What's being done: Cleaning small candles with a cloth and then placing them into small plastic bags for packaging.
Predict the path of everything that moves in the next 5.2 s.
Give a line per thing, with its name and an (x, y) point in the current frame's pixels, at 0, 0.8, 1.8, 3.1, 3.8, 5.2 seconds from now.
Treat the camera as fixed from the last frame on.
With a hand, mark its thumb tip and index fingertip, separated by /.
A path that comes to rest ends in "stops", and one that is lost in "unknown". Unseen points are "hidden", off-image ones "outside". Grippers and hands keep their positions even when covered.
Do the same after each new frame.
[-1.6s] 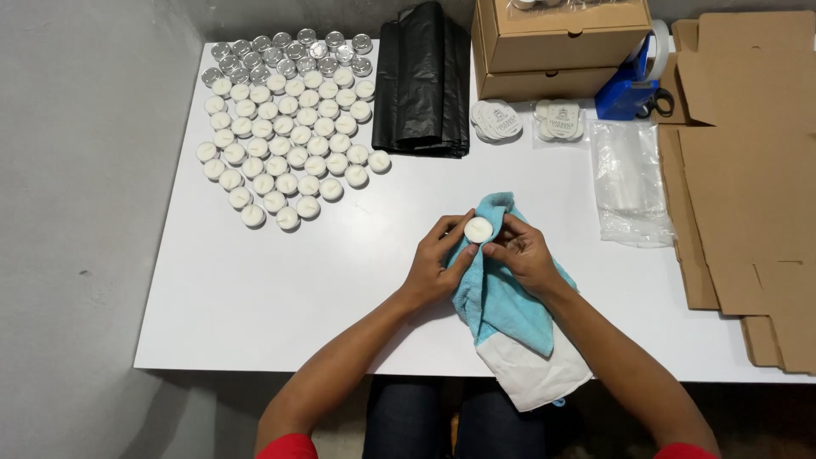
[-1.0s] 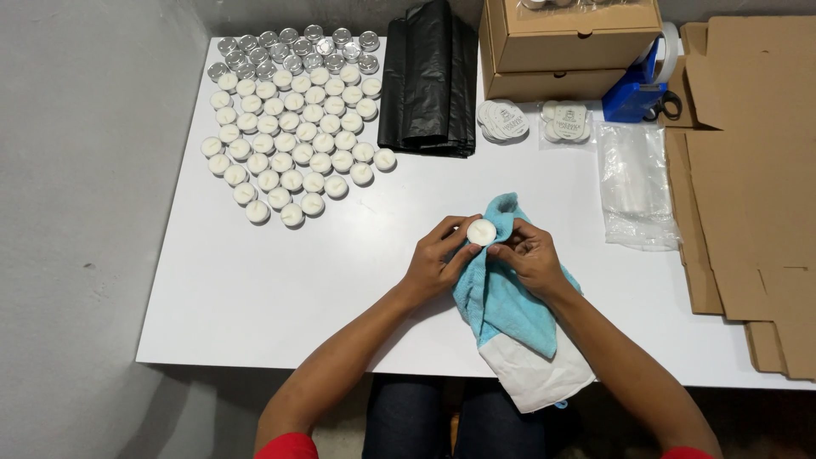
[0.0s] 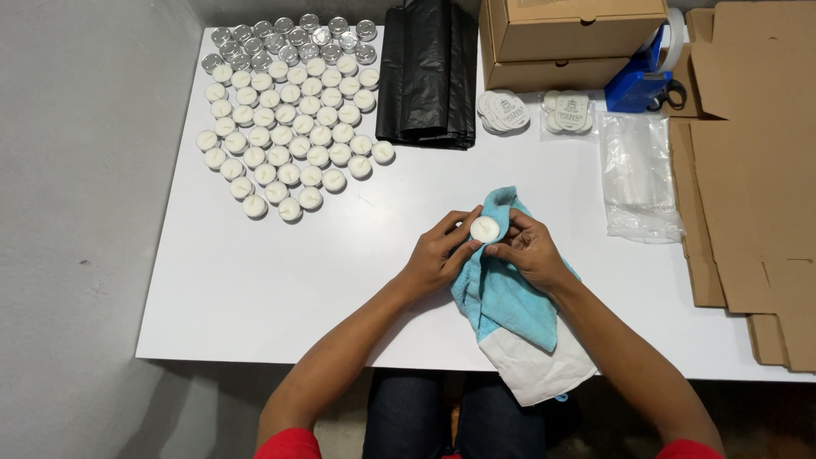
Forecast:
white tealight candle: (485, 229) (479, 227) (482, 233) (484, 227) (481, 221) (510, 159)
left hand: (478, 242)/(482, 206) (476, 239)/(481, 210) (476, 243)/(486, 214) (473, 235)/(483, 207) (475, 233)/(474, 204) (393, 159)/(371, 153)
right hand: (485, 247)/(488, 218) (492, 232)/(492, 227) (501, 230)/(498, 224) (484, 243)/(490, 221) (487, 234)/(492, 226) (482, 234)/(485, 223)

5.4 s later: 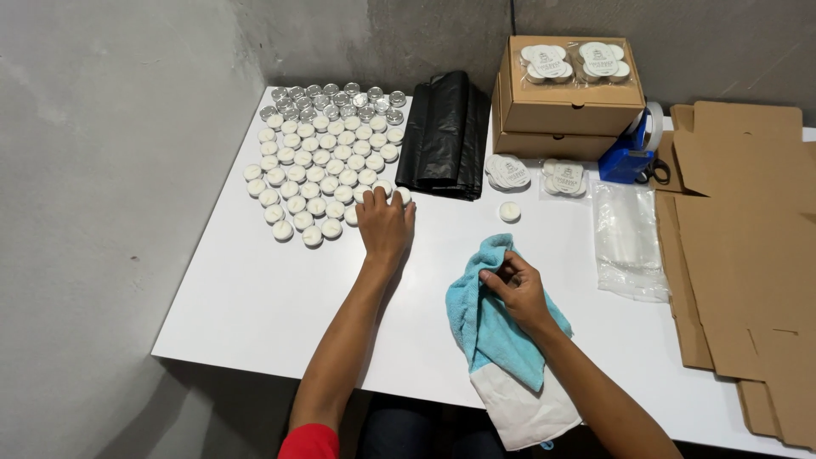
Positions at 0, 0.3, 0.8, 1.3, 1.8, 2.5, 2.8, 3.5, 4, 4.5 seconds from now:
white tealight candle: (402, 196) (409, 201) (452, 224) (482, 250) (483, 254) (481, 259) stops
left hand: (413, 204)/(397, 197) (418, 205)/(396, 196) (459, 236)/(450, 213) (486, 264)/(485, 234) (486, 271)/(478, 239) stops
right hand: (481, 273)/(486, 262) (517, 264)/(503, 258) (507, 263)/(497, 254) (492, 265)/(491, 244) (493, 271)/(489, 250) (498, 268)/(491, 257) (501, 269)/(494, 256) (500, 272)/(495, 257) (497, 278)/(494, 256) (498, 279)/(494, 260)

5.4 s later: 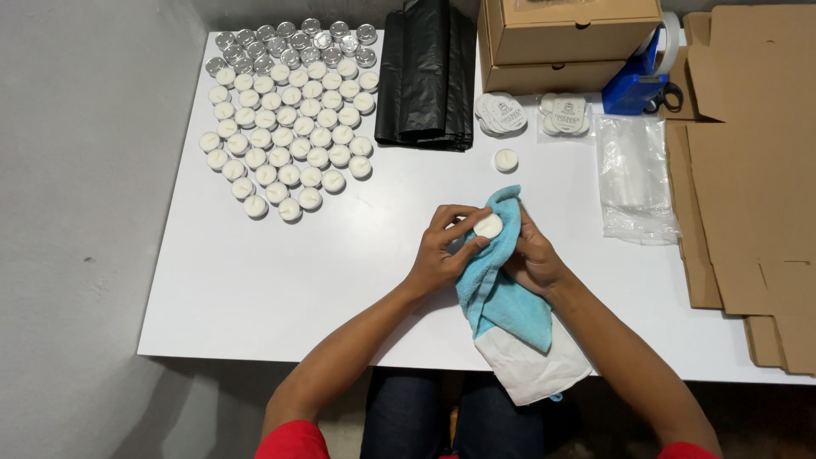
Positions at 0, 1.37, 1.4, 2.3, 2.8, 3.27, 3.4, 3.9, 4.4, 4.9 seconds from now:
white tealight candle: (488, 226) (483, 225) (482, 224) (485, 221) (489, 225) (480, 211) (464, 195) (480, 172) (495, 164) (495, 164)
white tealight candle: (360, 167) (360, 167) (360, 167) (360, 167) (360, 167) (360, 167) (360, 167) (360, 167) (360, 167) (381, 172)
left hand: (486, 240)/(488, 207) (487, 238)/(484, 207) (485, 237)/(482, 206) (486, 235)/(479, 205) (484, 237)/(484, 207) (476, 222)/(471, 194) (464, 207)/(456, 182) (479, 183)/(469, 165) (476, 180)/(459, 163) (374, 178)/(350, 171)
right hand: (504, 238)/(499, 201) (502, 235)/(501, 222) (499, 235)/(499, 223) (490, 241)/(489, 206) (487, 241)/(498, 223) (494, 228)/(499, 220) (490, 228)/(497, 222) (474, 244)/(484, 243) (510, 226)/(507, 213) (521, 200)/(498, 203)

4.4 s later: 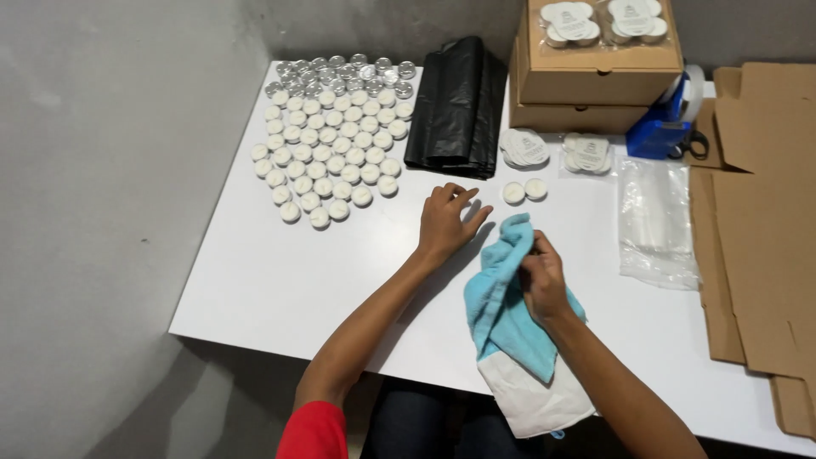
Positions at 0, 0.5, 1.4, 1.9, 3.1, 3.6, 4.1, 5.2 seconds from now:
white tealight candle: (386, 185) (404, 191) (439, 205) (481, 234) (484, 253) (482, 255) (484, 260) (480, 254)
left hand: (489, 209)/(475, 192) (394, 200)/(373, 193) (443, 220)/(432, 196) (482, 248)/(477, 221) (482, 265)/(480, 236) (481, 267)/(480, 237) (482, 270)/(485, 241) (480, 266)/(478, 237)
right hand: (517, 254)/(515, 241) (530, 230)/(508, 233) (524, 241)/(512, 230) (506, 253)/(506, 229) (504, 268)/(507, 251) (497, 269)/(496, 255) (505, 263)/(502, 260) (498, 268)/(505, 267)

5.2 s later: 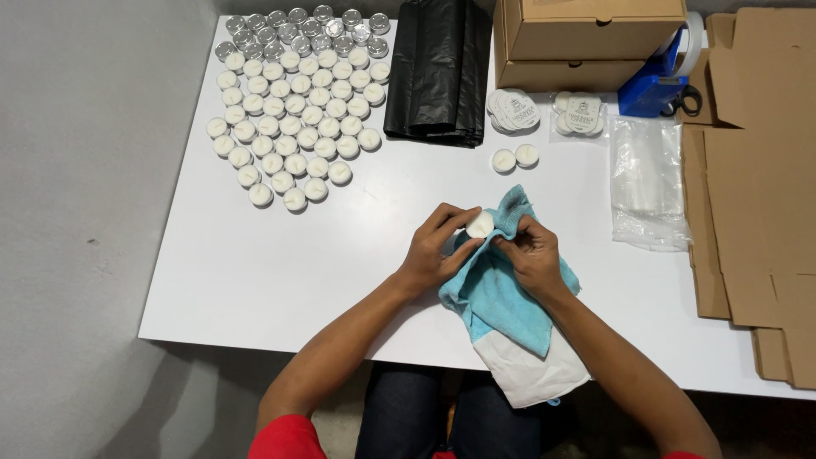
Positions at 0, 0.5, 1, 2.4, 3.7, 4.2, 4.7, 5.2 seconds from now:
right hand: (496, 237)/(503, 236) (499, 247)/(503, 214) (498, 242)/(502, 218) (497, 245)/(505, 239) (490, 244)/(493, 216) (493, 245)/(499, 226) (500, 243)/(508, 231) (495, 248)/(498, 225)

